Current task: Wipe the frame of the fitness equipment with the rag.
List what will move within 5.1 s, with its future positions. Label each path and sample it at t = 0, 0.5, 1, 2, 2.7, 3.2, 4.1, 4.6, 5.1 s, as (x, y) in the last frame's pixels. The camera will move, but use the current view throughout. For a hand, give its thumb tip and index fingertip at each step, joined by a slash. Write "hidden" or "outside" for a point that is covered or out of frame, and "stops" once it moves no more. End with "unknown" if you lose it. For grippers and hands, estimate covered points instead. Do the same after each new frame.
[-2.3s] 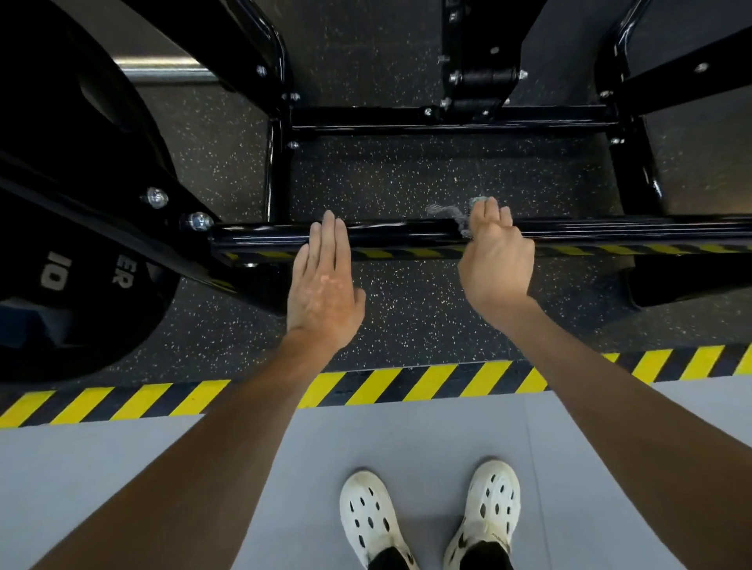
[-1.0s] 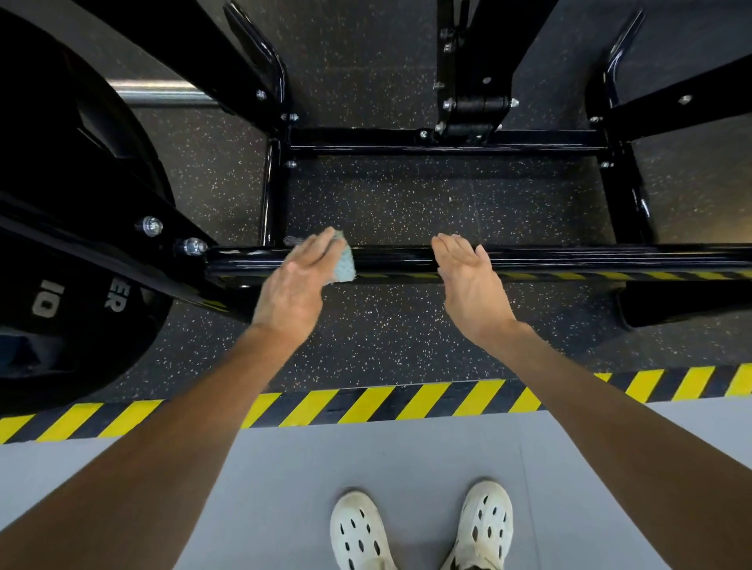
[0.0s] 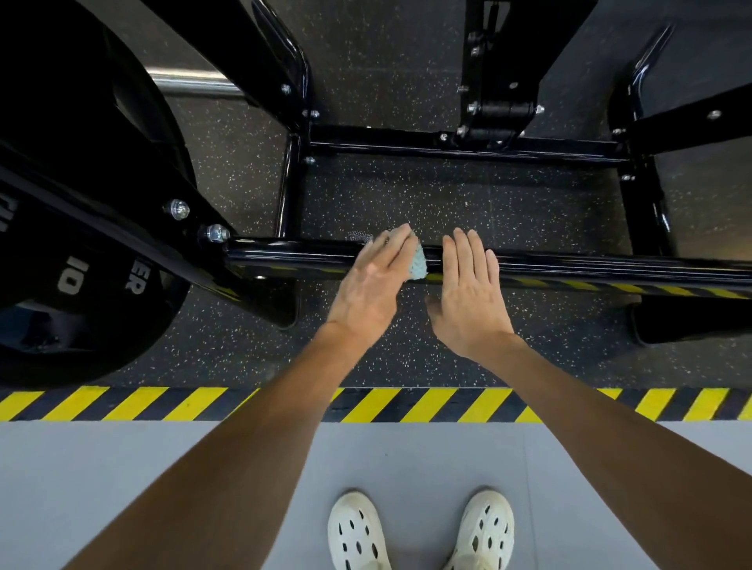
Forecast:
light teal cleaning rag: (415, 261) (360, 258) (296, 256) (431, 260) (456, 263) (558, 272) hidden hidden hidden
left hand: (386, 276)/(410, 226) (344, 270)/(354, 221) (258, 279)/(295, 227) (403, 284)/(438, 234) (427, 278)/(463, 231) (541, 255)/(544, 236) unknown
right hand: (434, 300)/(452, 243) (422, 276)/(454, 241) (423, 282)/(454, 243) (432, 301)/(452, 242) (475, 290)/(475, 230) (541, 306)/(552, 263) unknown

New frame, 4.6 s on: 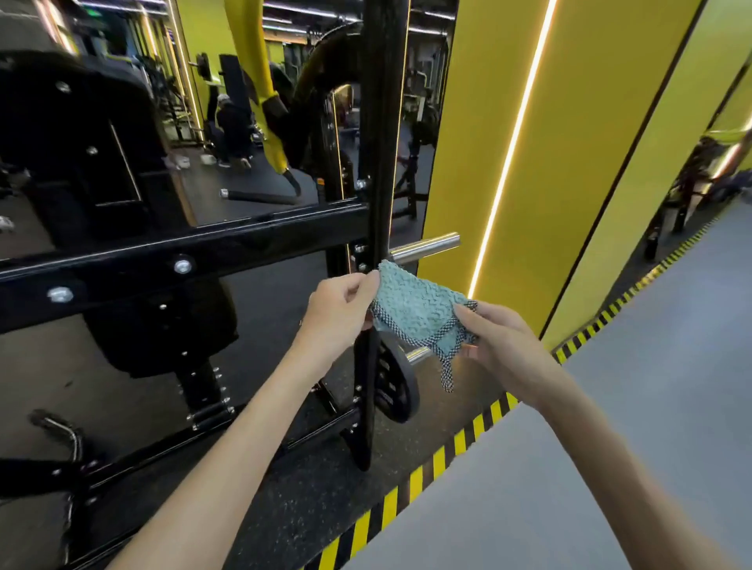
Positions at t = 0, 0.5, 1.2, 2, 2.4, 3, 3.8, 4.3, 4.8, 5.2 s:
light teal cleaning rag: (421, 311) (529, 284) (539, 209) (546, 183) (510, 173) (457, 153) (420, 147) (416, 137) (402, 118) (425, 94)
left hand: (378, 267)/(391, 295) (504, 235)/(523, 217) (541, 160)/(533, 171) (534, 126)/(522, 136) (508, 145)/(462, 144) (452, 144)/(425, 134) (412, 135)/(410, 141) (414, 108)/(407, 119) (408, 124)/(402, 112) (426, 90)/(426, 84)
right hand: (456, 309)/(435, 311) (557, 272)/(530, 276) (553, 216)/(542, 204) (557, 175)/(547, 164) (515, 148)/(509, 135) (458, 150)/(448, 135) (414, 134)/(417, 137) (403, 112)/(401, 121) (405, 123)/(395, 106) (421, 96)/(430, 85)

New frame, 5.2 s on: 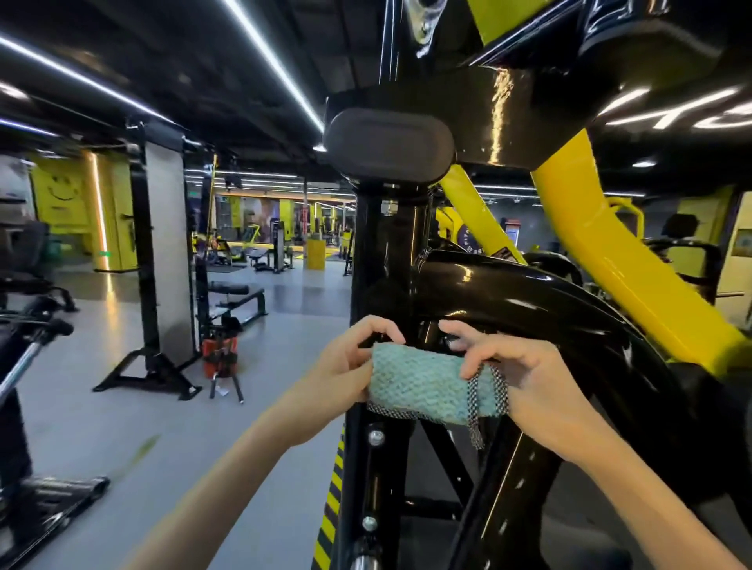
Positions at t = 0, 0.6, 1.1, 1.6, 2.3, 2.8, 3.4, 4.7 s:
light teal cleaning rag: (432, 384) (387, 354) (382, 313) (394, 269) (389, 263) (387, 301) (378, 382) (375, 354)
left hand: (395, 357)/(403, 350) (367, 345)/(361, 312) (389, 335)/(410, 304) (353, 284)/(361, 235) (342, 259)/(368, 220) (347, 262)/(377, 228) stops
right hand: (458, 396)/(462, 385) (415, 356)/(391, 327) (378, 345)/(383, 293) (413, 280)/(405, 246) (415, 287)/(389, 249) (414, 329)/(384, 296) (398, 393)/(374, 372) (399, 371)/(375, 349)

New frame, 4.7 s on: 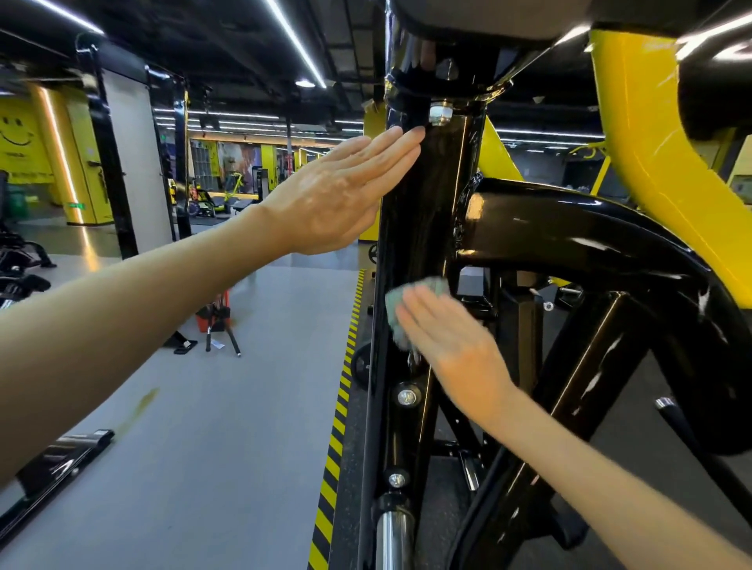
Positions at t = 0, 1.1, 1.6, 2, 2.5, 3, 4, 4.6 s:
light teal cleaning rag: (408, 308) (407, 262) (407, 365) (417, 179) (419, 314) (458, 240) (493, 265) (495, 295)
left hand: (373, 196)/(411, 145) (370, 192)/(412, 145) (365, 177)/(404, 130) (366, 178)/(404, 131) (395, 211)/(425, 156) (407, 220)/(431, 169) (445, 239)/(468, 190) (462, 243)/(473, 188)
right hand: (436, 327)/(408, 302) (438, 277)/(410, 248) (434, 378)/(403, 358) (455, 198)/(430, 157) (444, 327)/(417, 300) (479, 262)/(459, 225) (523, 284)/(496, 249) (517, 310)/(498, 281)

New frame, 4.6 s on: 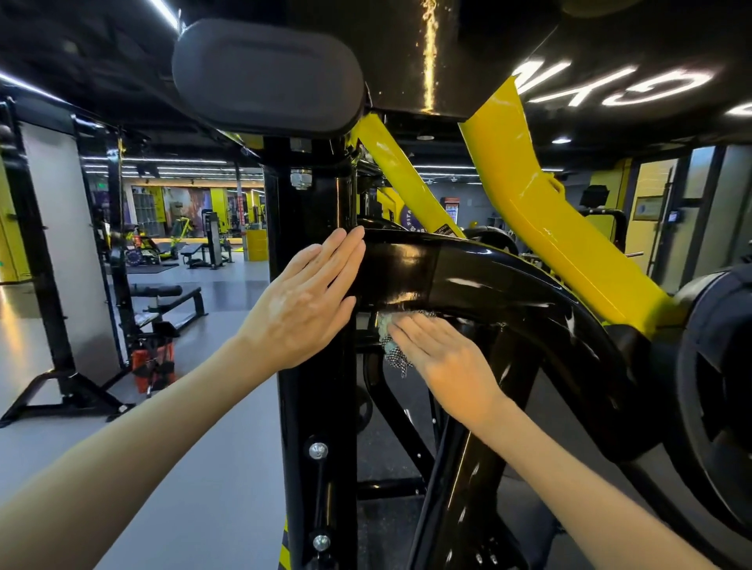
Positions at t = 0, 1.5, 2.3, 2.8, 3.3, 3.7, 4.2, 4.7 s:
light teal cleaning rag: (396, 335) (467, 241) (450, 306) (445, 289) (465, 274) (475, 270) (556, 316) (488, 278)
left hand: (350, 290)/(356, 238) (402, 282)/(400, 230) (411, 291)/(401, 232) (411, 290)/(400, 234) (408, 290)/(400, 232) (408, 291)/(401, 233) (442, 295)/(444, 241) (470, 300)/(471, 247)
right hand: (419, 346)/(396, 321) (485, 255)/(471, 222) (441, 337)/(449, 294) (464, 306)/(459, 271) (470, 295)/(483, 249) (467, 299)/(488, 251) (549, 344)/(580, 297) (495, 307)/(501, 259)

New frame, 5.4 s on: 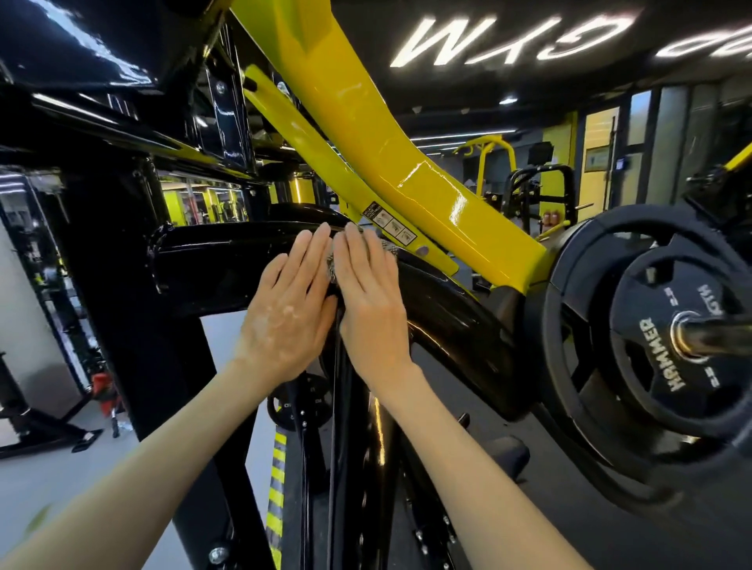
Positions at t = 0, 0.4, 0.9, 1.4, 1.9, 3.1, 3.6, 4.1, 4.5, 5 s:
light teal cleaning rag: (349, 256) (485, 349) (375, 270) (471, 344) (458, 301) (383, 262) (369, 408) (368, 377) (373, 346) (364, 439)
left hand: (330, 287)/(324, 235) (331, 290)/(321, 235) (329, 292)/(323, 237) (329, 291)/(322, 235) (329, 292)/(322, 236) (315, 288)/(316, 236) (308, 294)/(302, 240) (310, 330)/(315, 280) stops
right hand: (355, 280)/(346, 233) (487, 383)/(495, 331) (392, 305)/(379, 248) (467, 381)/(482, 325) (465, 337)/(466, 282) (402, 278)/(392, 237) (395, 420)/(359, 405) (386, 389)/(363, 374) (402, 360)/(368, 341) (390, 453)/(353, 440)

